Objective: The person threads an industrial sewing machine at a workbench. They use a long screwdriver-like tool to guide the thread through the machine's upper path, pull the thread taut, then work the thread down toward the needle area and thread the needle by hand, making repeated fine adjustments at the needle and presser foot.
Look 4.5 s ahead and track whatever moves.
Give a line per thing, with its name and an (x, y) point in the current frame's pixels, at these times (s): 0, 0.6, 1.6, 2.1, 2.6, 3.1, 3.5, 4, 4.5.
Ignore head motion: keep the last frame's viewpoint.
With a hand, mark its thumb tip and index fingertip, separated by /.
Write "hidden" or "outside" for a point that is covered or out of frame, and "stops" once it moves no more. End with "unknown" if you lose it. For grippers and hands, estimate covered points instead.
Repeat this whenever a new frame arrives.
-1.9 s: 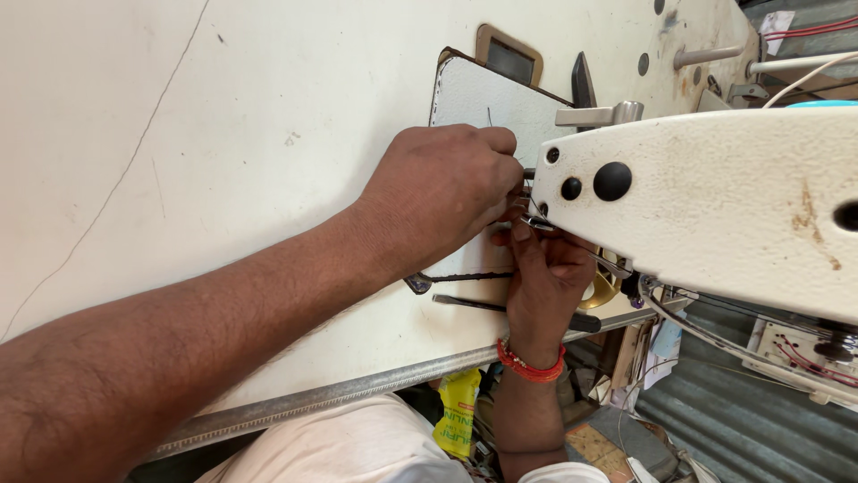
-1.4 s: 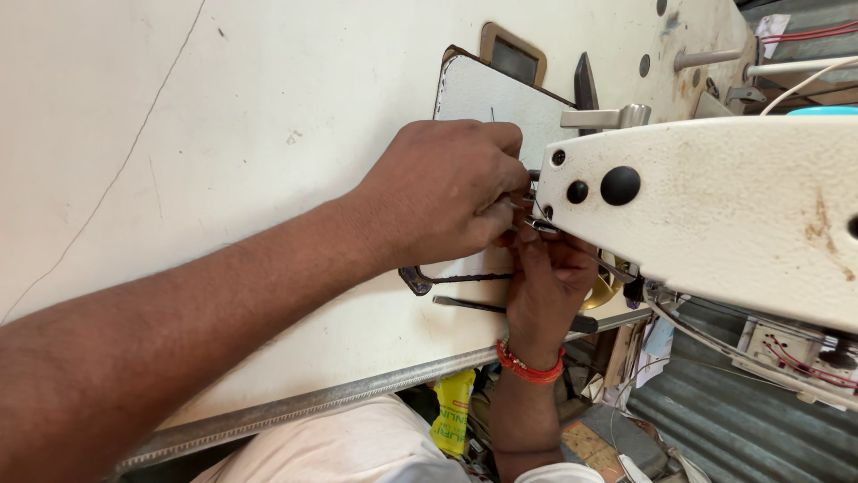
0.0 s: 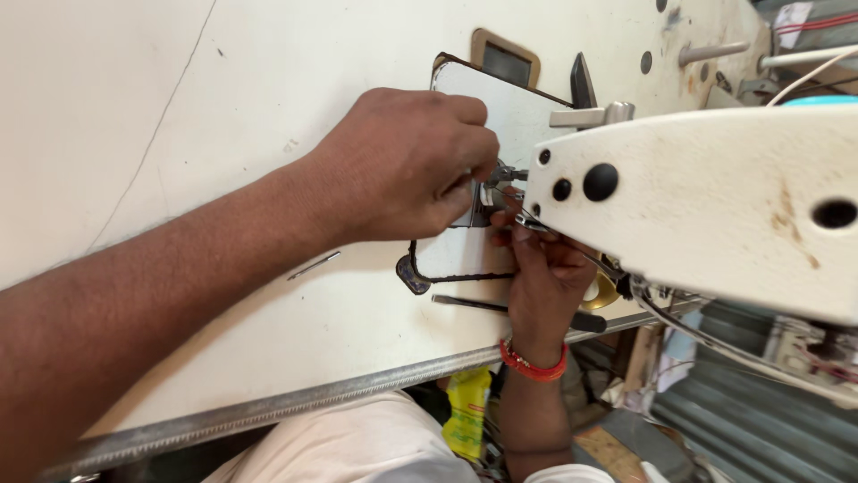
left hand: (463, 182)/(463, 174) (443, 161)/(454, 163) (471, 195)/(482, 181) (464, 189)/(475, 178) (488, 201)/(484, 189) (491, 199)/(503, 187) (476, 200)/(496, 181) (462, 177)/(468, 177) (448, 185)/(460, 181)
right hand: (519, 227)/(530, 205) (501, 221)/(507, 231) (496, 219)/(501, 203) (490, 221)/(493, 203) (492, 221)/(495, 205) (508, 223)/(521, 199) (509, 224)/(528, 190) (514, 224)/(538, 186) (498, 224)/(501, 260)

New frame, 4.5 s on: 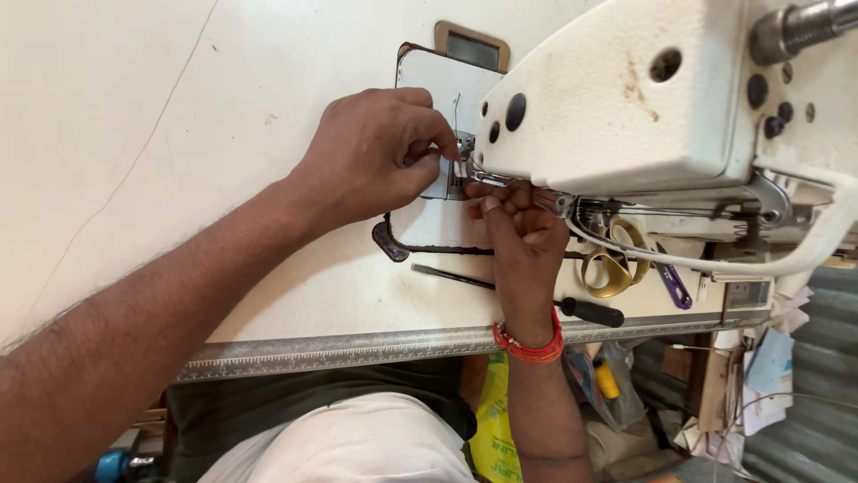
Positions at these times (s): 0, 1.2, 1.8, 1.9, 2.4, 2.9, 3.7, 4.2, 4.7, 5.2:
long black-handled screwdriver: (495, 287) (495, 287) (495, 287) (495, 287) (479, 297) (490, 293) (537, 246) (539, 244) stops
left hand: (428, 158)/(441, 155) (431, 159)/(446, 147) (422, 166)/(425, 147) (414, 179)/(416, 158) (381, 204)/(384, 191) (387, 216)/(380, 220) (497, 201)/(508, 203) (473, 200)/(484, 203) (467, 201)/(476, 205) (462, 196)/(475, 199)
right hand: (488, 201)/(491, 235) (492, 200)/(491, 193) (538, 240)/(562, 213) (568, 285)/(590, 255) (562, 330)/(573, 303) (575, 336)/(579, 309) (609, 287)/(608, 255) (615, 283)/(614, 250) (615, 280)/(614, 245) (612, 275)/(614, 243)

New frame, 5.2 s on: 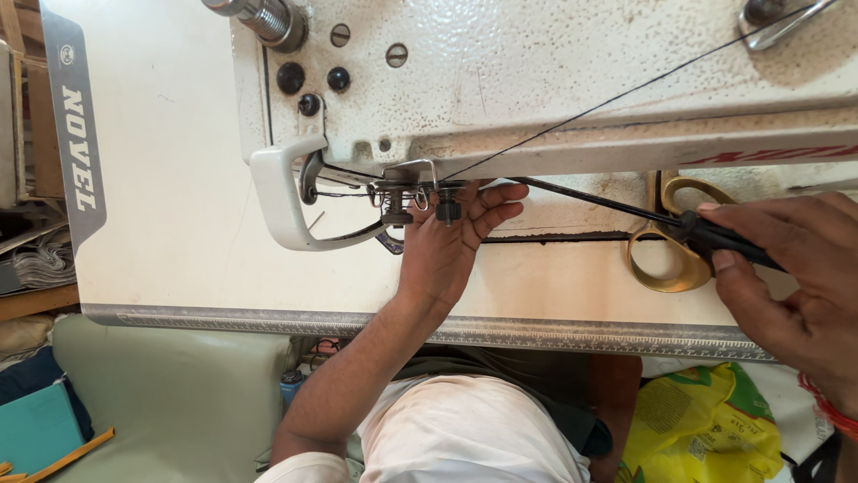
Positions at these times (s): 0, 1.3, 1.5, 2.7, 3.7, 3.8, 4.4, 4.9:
long black-handled screwdriver: (646, 215) (642, 201) (638, 198) (643, 193) (642, 194) (643, 193) (642, 188) (636, 182)
left hand: (459, 184)/(486, 183) (421, 177)/(417, 169) (421, 179)/(419, 174) (420, 174)/(421, 169) (423, 179)/(420, 169) (423, 179)/(420, 169) (426, 183)/(420, 181) (436, 163)/(413, 163)
right hand: (728, 256)/(717, 206) (698, 241)/(718, 198) (694, 232)/(708, 194) (682, 234)/(697, 188) (685, 232)/(695, 190) (683, 232)/(694, 191) (679, 222)/(689, 184) (683, 215)/(697, 170)

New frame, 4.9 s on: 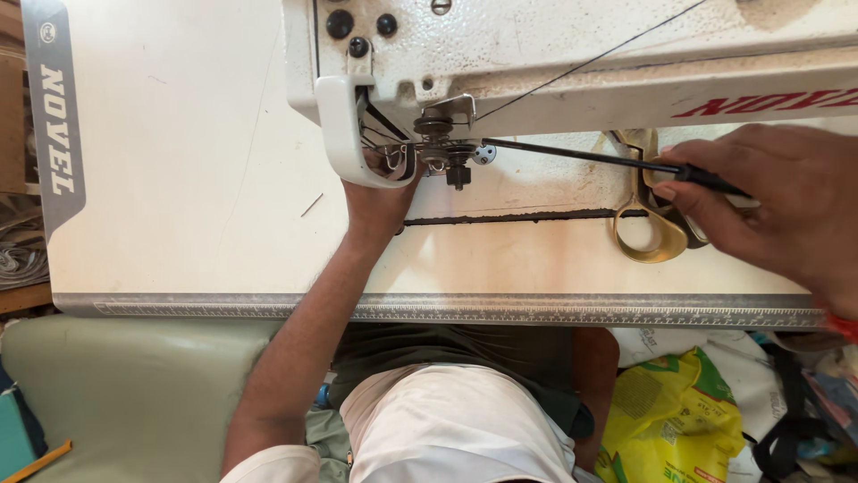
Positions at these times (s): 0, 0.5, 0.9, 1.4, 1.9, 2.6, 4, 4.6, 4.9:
long black-handled screwdriver: (619, 161) (622, 155) (623, 159) (620, 161) (641, 156) (641, 151) (613, 203) (615, 219) (616, 205)
left hand: (432, 149)/(410, 148) (431, 149)/(424, 142) (435, 151)/(423, 144) (425, 156)/(423, 143) (432, 160)/(421, 145) (432, 160)/(426, 148) (424, 164)/(410, 157) (469, 168)/(491, 172) (466, 162)/(492, 163)
right hand: (661, 189)/(673, 149) (649, 168)/(652, 151) (647, 178)/(647, 176) (641, 176)/(646, 170) (612, 170)/(625, 163) (610, 161)/(603, 150) (644, 231)/(633, 206) (655, 265)/(647, 208) (667, 248)/(660, 198)

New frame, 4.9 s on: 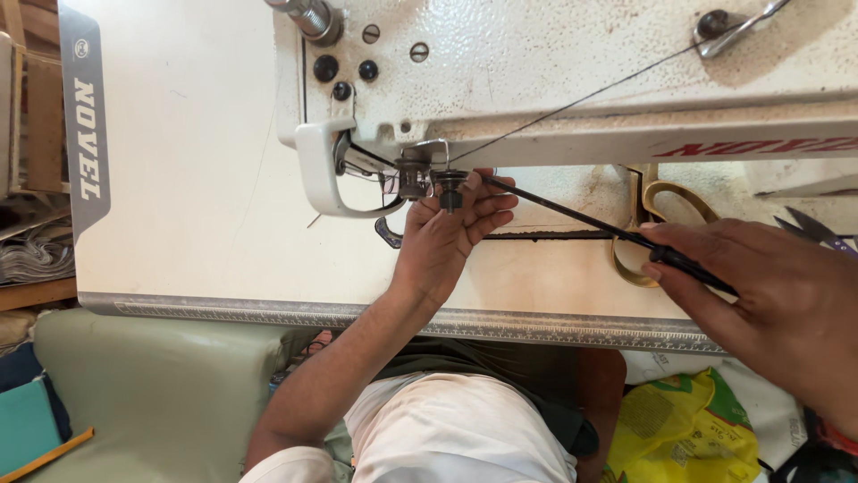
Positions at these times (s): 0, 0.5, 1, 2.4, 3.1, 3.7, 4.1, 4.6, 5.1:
long black-handled screwdriver: (613, 229) (619, 226) (621, 224) (629, 204) (636, 193) (624, 178) stops
left hand: (464, 181)/(491, 181) (464, 187)/(491, 186) (465, 189)/(488, 184) (466, 183)/(488, 178) (456, 184)/(482, 177) (452, 197)/(479, 189) (249, 104)/(267, 69) (288, 83)/(297, 39) (247, 73)/(253, 18)
right hand: (662, 275)/(657, 224) (666, 268)/(660, 219) (669, 266)/(662, 213) (674, 241)/(657, 195) (683, 227)/(662, 185) (680, 210)/(646, 172) (634, 195)/(679, 190) (636, 196)/(690, 203) (634, 196)/(684, 194)

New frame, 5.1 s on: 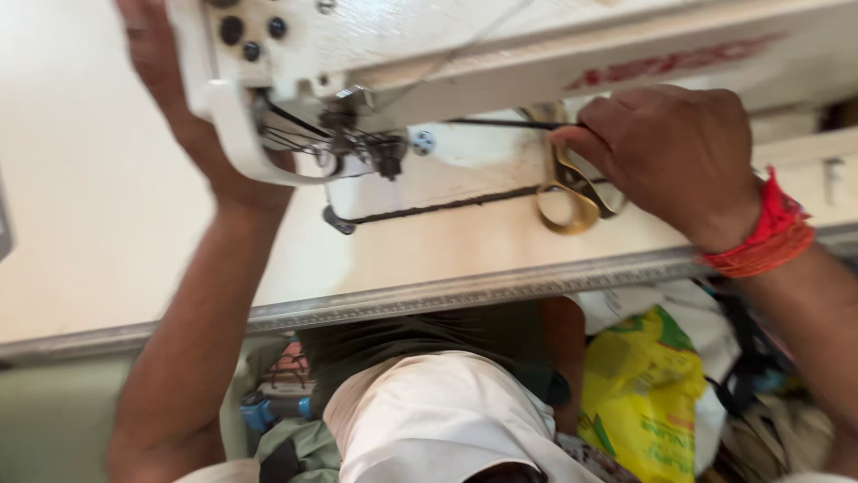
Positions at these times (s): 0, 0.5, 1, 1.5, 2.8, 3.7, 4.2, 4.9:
long black-handled screwdriver: (550, 126) (622, 87) (611, 77) stops
thin metal sewing machine needle: (265, 210) (265, 210) (265, 210) (294, 203) hidden (353, 373) (364, 394) (369, 402)
left hand: (161, 56)/outside (165, 214)/(148, 197) (268, 213)/(249, 206) (282, 209)/(278, 221) (264, 188)/(269, 189) (347, 379)/(340, 365) (357, 394)/(357, 385) (362, 406)/(361, 396)
right hand: (562, 141)/(604, 133) (631, 128)/(631, 96) (637, 127)/(635, 109) (449, 262)/(440, 246) (445, 241)/(441, 233) (368, 367)/(362, 358) (381, 384)/(374, 382) (389, 395)/(379, 381)

